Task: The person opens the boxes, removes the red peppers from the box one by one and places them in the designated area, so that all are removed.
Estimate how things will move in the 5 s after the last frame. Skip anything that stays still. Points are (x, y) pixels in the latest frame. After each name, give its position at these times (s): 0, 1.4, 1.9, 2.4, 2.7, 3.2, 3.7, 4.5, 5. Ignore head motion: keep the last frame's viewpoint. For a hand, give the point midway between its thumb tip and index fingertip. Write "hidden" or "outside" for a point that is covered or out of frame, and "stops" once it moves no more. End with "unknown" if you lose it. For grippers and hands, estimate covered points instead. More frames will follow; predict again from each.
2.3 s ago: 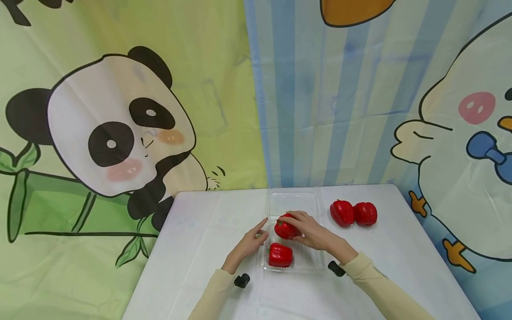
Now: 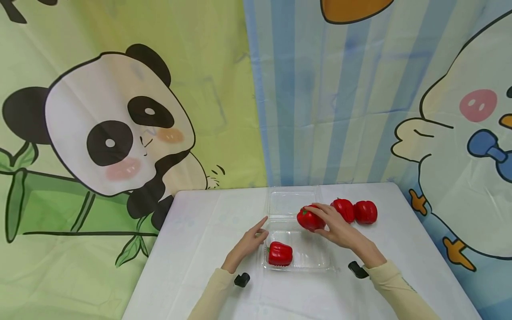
red bell pepper: (311, 219) (323, 218) (328, 219) (332, 220) (334, 222) (337, 225) (340, 226) (345, 229) (347, 231)
right hand: (309, 223) (323, 222) (327, 224) (332, 225) (334, 227) (336, 229) (340, 230) (344, 231) (345, 233)

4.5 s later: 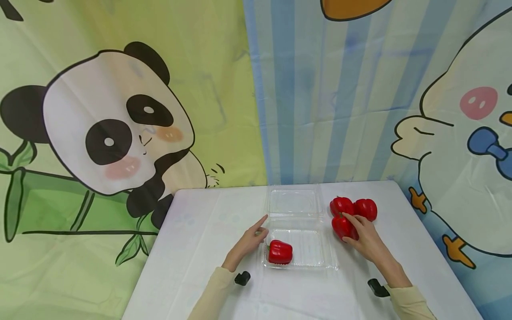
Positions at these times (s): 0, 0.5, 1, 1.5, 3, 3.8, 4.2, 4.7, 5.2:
red bell pepper: (345, 228) (347, 230) (349, 232) (350, 233) stops
right hand: (344, 229) (345, 232) (347, 233) (348, 234) (346, 229) (329, 230) (324, 230) (317, 232) (308, 235)

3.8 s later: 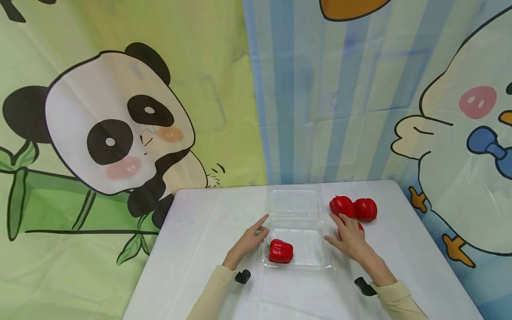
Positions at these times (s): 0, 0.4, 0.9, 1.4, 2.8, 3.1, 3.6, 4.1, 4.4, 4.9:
right hand: (328, 229) (324, 229) (317, 231) (308, 235) (278, 249) (274, 253) stops

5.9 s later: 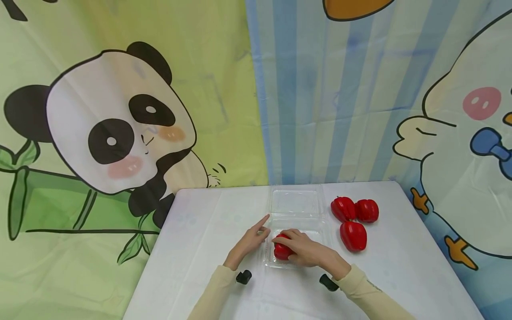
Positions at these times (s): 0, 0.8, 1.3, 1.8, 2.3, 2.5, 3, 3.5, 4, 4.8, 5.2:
red bell pepper: (285, 246) (291, 243) (294, 242) (296, 241) (300, 240) (300, 239) (305, 237) (312, 234) (322, 230) (340, 224) (348, 224)
right hand: (279, 253) (286, 250) (289, 248) (292, 248) (296, 247) (297, 246) (302, 244) (310, 242) (319, 237) (337, 230) (345, 229)

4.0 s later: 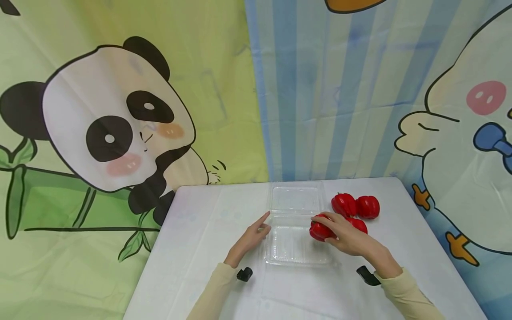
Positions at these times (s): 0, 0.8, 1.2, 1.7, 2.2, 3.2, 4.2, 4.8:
red bell pepper: (322, 228) (340, 222) (348, 221) (354, 222) (361, 222) (370, 222) (378, 227) (376, 228)
right hand: (319, 235) (338, 227) (346, 226) (351, 226) (356, 225) (369, 222) (378, 226) (374, 228)

